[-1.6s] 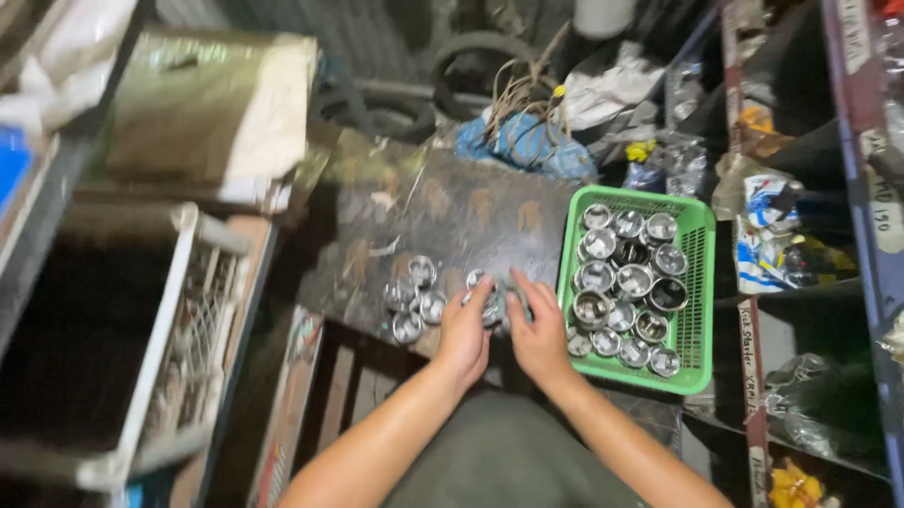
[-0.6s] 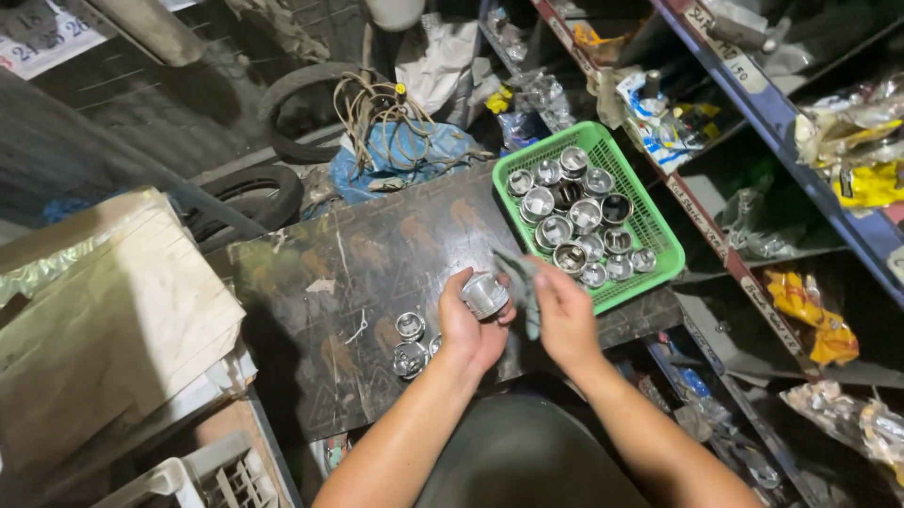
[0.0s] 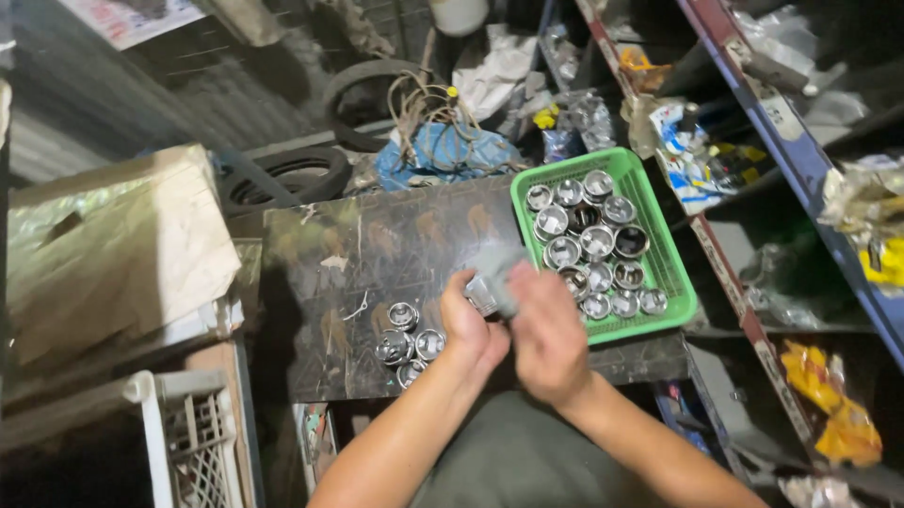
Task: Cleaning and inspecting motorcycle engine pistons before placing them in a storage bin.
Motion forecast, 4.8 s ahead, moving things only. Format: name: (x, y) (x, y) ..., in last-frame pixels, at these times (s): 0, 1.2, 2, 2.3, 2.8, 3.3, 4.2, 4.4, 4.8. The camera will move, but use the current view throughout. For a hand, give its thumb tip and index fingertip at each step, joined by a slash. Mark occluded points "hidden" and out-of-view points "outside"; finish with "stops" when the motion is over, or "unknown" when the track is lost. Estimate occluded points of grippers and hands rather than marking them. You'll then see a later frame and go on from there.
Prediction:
silver metal piston: (482, 295) (510, 301) (482, 287) (484, 293) (477, 320) (494, 343) (476, 305) (479, 309) (481, 322)
folded grey sandpaper: (500, 277) (525, 291) (505, 306) (514, 304) (513, 323) (552, 337) (517, 320) (518, 317) (539, 333)
left hand: (466, 269)/(479, 272) (506, 269)/(507, 270) (474, 247)/(483, 273) (473, 250)/(490, 276) (468, 285)/(468, 302) (481, 310)/(488, 328) (475, 272)/(477, 288) (474, 283)/(484, 292) (473, 295)/(486, 305)
right hand: (514, 311)/(502, 282) (533, 304)/(520, 274) (497, 308)/(494, 288) (509, 310)/(500, 286) (496, 331)/(490, 313) (536, 354)/(542, 348) (502, 321)/(494, 318) (501, 334)/(499, 314) (526, 339)/(523, 328)

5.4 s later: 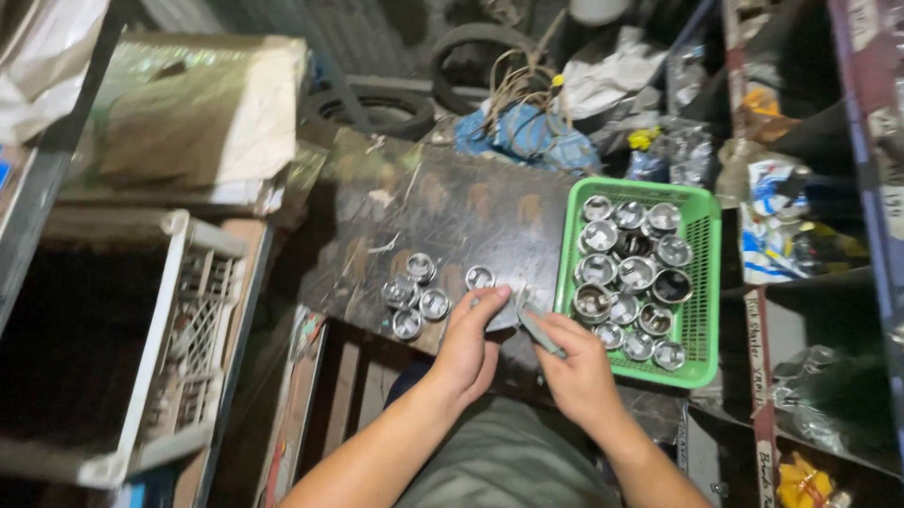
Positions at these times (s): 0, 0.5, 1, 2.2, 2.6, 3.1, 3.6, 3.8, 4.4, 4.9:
silver metal piston: (501, 312) (493, 303) (490, 241) (514, 273) (528, 296) (502, 274) (492, 203) (501, 210) (522, 257) (554, 298)
folded grey sandpaper: (540, 332) (517, 310) (501, 250) (534, 292) (555, 296) (526, 283) (493, 228) (513, 234) (547, 272) (601, 331)
left hand: (499, 296)/(501, 299) (471, 275)/(491, 285) (477, 205)/(490, 229) (500, 242)/(513, 256) (526, 284)/(529, 273) (497, 254)/(504, 251) (487, 188)/(499, 185) (497, 199)/(507, 199) (526, 248)/(523, 245) (536, 276)/(551, 279)
right hand: (541, 354)/(525, 315) (533, 342)/(507, 295) (506, 285)/(497, 229) (541, 321)/(526, 266) (561, 332)/(541, 281) (536, 321)/(514, 269) (486, 263)/(485, 211) (503, 262)/(513, 207) (536, 295)/(545, 248) (593, 350)/(593, 303)

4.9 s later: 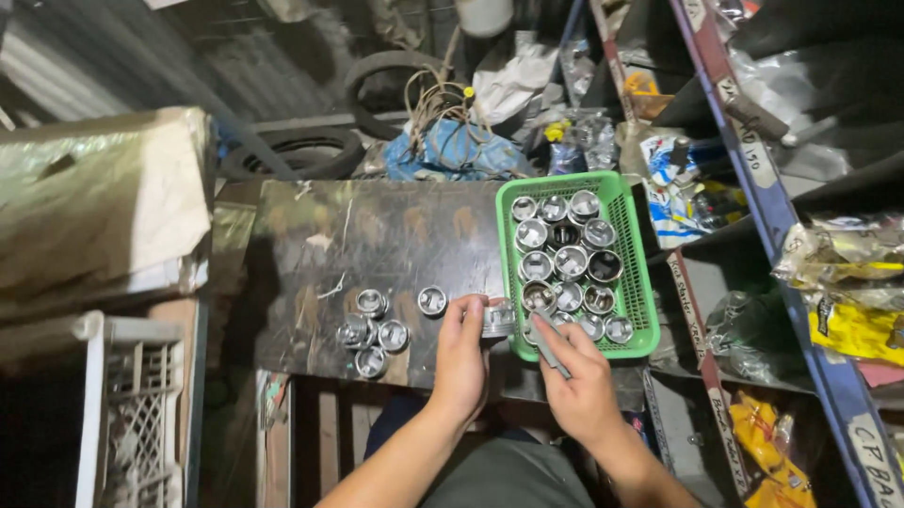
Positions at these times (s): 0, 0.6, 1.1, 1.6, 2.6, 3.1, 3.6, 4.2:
silver metal piston: (496, 322) (469, 328) (432, 277) (433, 274) (487, 337) (459, 336) (428, 270) (449, 292)
folded grey sandpaper: (545, 343) (502, 349) (442, 303) (443, 295) (526, 338) (494, 347) (429, 300) (471, 297)
left hand: (474, 306)/(489, 304) (454, 318)/(461, 309) (428, 261)/(423, 271) (432, 244)/(434, 259) (462, 316)/(477, 315) (435, 321)/(449, 318) (409, 258)/(423, 256) (443, 269)/(458, 267)
right hand: (544, 361)/(531, 318) (502, 370)/(483, 324) (446, 341)/(431, 287) (443, 328)/(437, 275) (534, 359)/(509, 323) (511, 380)/(476, 342) (438, 333)/(410, 288) (468, 336)/(462, 281)

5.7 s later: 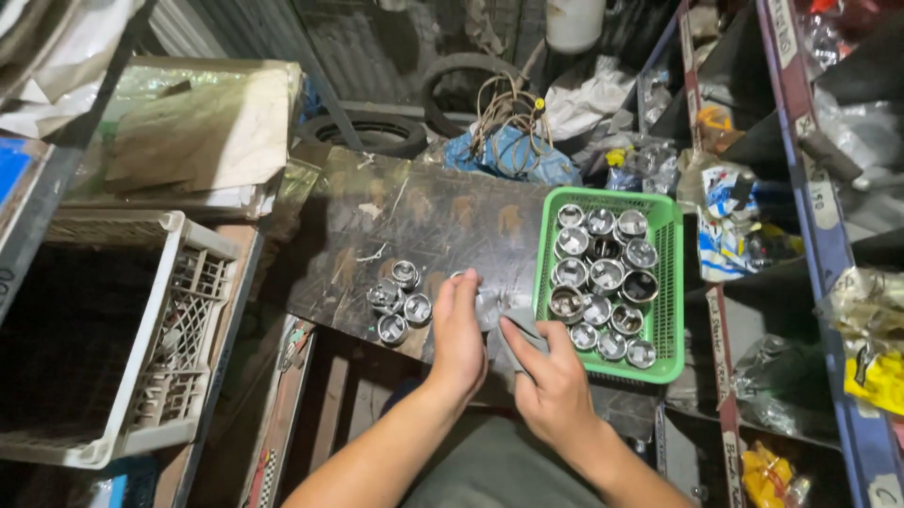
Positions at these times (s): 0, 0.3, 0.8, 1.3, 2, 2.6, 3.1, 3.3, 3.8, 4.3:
silver metal piston: (489, 310) (469, 288) (458, 247) (470, 267) (511, 289) (514, 320) (483, 282) (472, 278) (477, 248) (502, 263)
folded grey sandpaper: (517, 339) (484, 299) (477, 259) (492, 267) (544, 306) (546, 327) (492, 301) (489, 277) (469, 271) (524, 280)
left hand: (466, 281)/(482, 281) (453, 258)/(471, 265) (446, 212)/(469, 227) (471, 233)/(483, 245) (501, 255)/(517, 270) (495, 286)/(514, 305) (465, 257)/(482, 269) (461, 248)/(479, 265) (476, 219)/(486, 239) (502, 238)/(510, 246)
right hand: (528, 373)/(502, 323) (497, 335)/(472, 288) (470, 296)/(463, 243) (477, 296)/(482, 247) (543, 342)/(531, 288) (542, 352)/(537, 313) (497, 343)/(482, 297) (488, 301)/(480, 251) (454, 297)/(460, 255) (507, 288)/(510, 279)

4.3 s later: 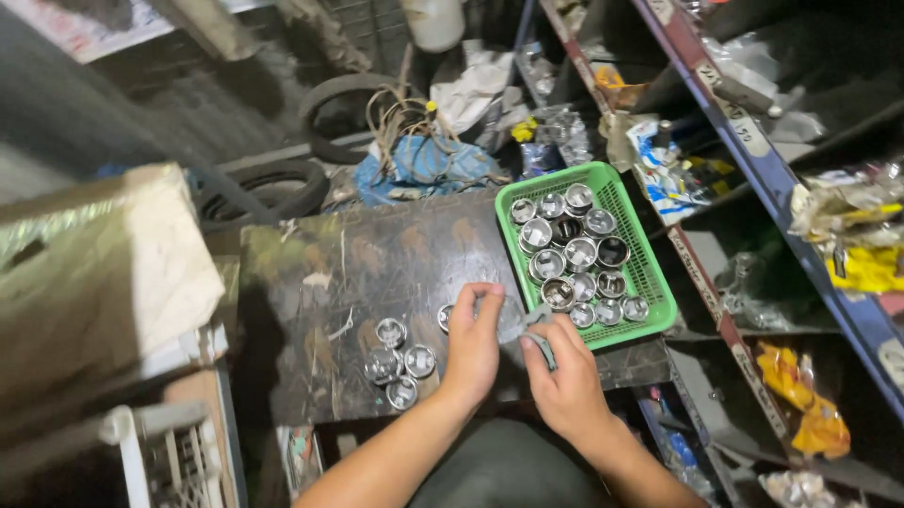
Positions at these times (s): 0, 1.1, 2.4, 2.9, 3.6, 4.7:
silver metal piston: (506, 319) (505, 366) (465, 303) (496, 327) (484, 380) (459, 318)
folded grey sandpaper: (538, 330) (544, 370) (480, 321) (525, 315) (539, 394) (479, 315)
left hand: (496, 295)/(502, 296) (479, 347)/(487, 338) (447, 262)/(464, 270) (464, 302)/(487, 310) (449, 368)/(469, 367) (450, 298)/(462, 300)
right hand: (526, 346)/(524, 335) (557, 390)/(525, 363) (484, 360)/(461, 323) (535, 343)/(504, 309) (558, 419)/(517, 390) (480, 356)/(463, 303)

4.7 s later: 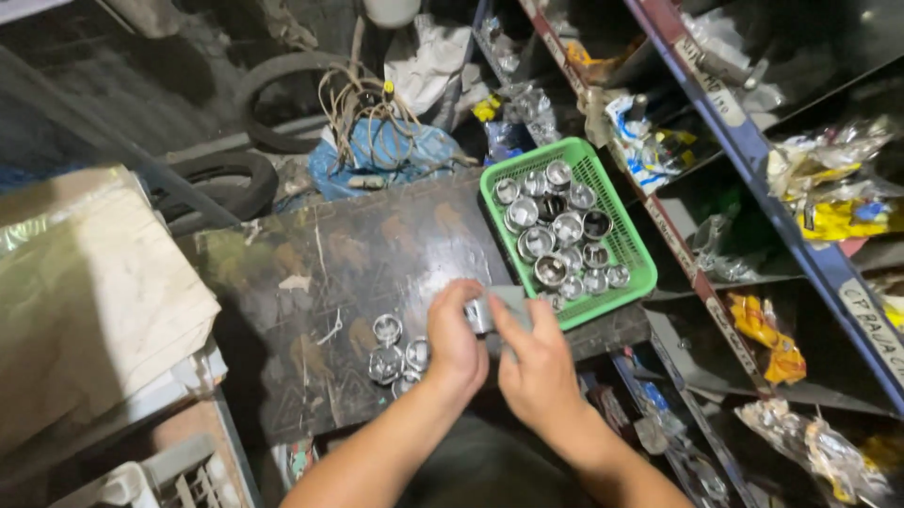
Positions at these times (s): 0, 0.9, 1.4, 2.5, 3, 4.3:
silver metal piston: (479, 315) (508, 322) (512, 342) (467, 277) (490, 286) (477, 316)
folded grey sandpaper: (506, 310) (562, 325) (562, 341) (497, 280) (533, 298) (522, 312)
left hand: (466, 295)/(479, 296) (487, 313)/(496, 303) (495, 330)/(504, 321) (446, 259)/(471, 254) (471, 269)/(493, 263) (448, 303)/(481, 291)
right hand: (511, 351)/(489, 300) (581, 356)/(543, 325) (584, 366)/(543, 345) (500, 321)/(481, 273) (534, 334)/(510, 287) (535, 341)/(503, 308)

